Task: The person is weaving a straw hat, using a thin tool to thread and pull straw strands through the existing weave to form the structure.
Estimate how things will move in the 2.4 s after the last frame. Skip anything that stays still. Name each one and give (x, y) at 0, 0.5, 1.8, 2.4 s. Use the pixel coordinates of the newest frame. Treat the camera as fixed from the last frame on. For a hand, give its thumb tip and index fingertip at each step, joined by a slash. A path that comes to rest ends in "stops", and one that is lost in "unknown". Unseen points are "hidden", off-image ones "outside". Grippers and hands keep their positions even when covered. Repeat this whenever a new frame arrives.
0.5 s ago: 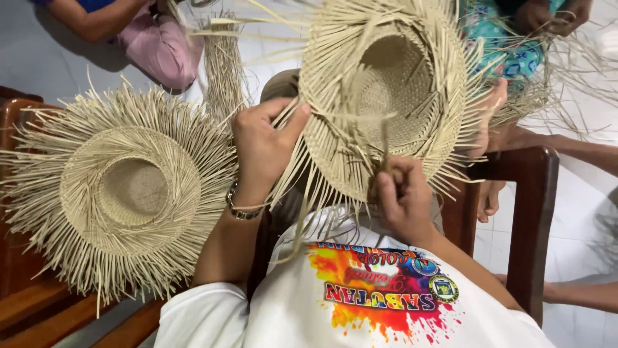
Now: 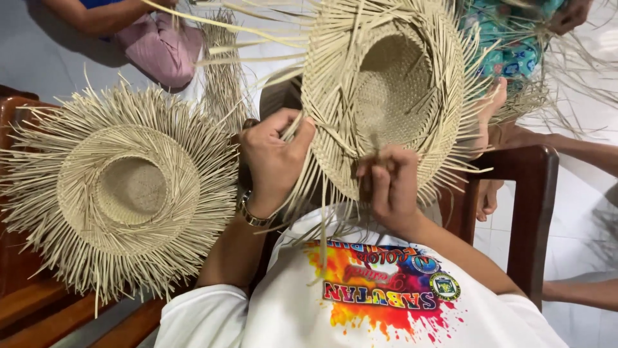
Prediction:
thin weaving tool: (372, 160) (440, 101) (335, 118) (382, 160)
left hand: (301, 120)/(311, 127) (306, 127)/(312, 129) (323, 133)/(326, 121) (314, 125)/(313, 111)
right hand: (379, 166)/(377, 152) (421, 108)/(434, 78) (329, 114)/(338, 110) (359, 160)/(364, 162)

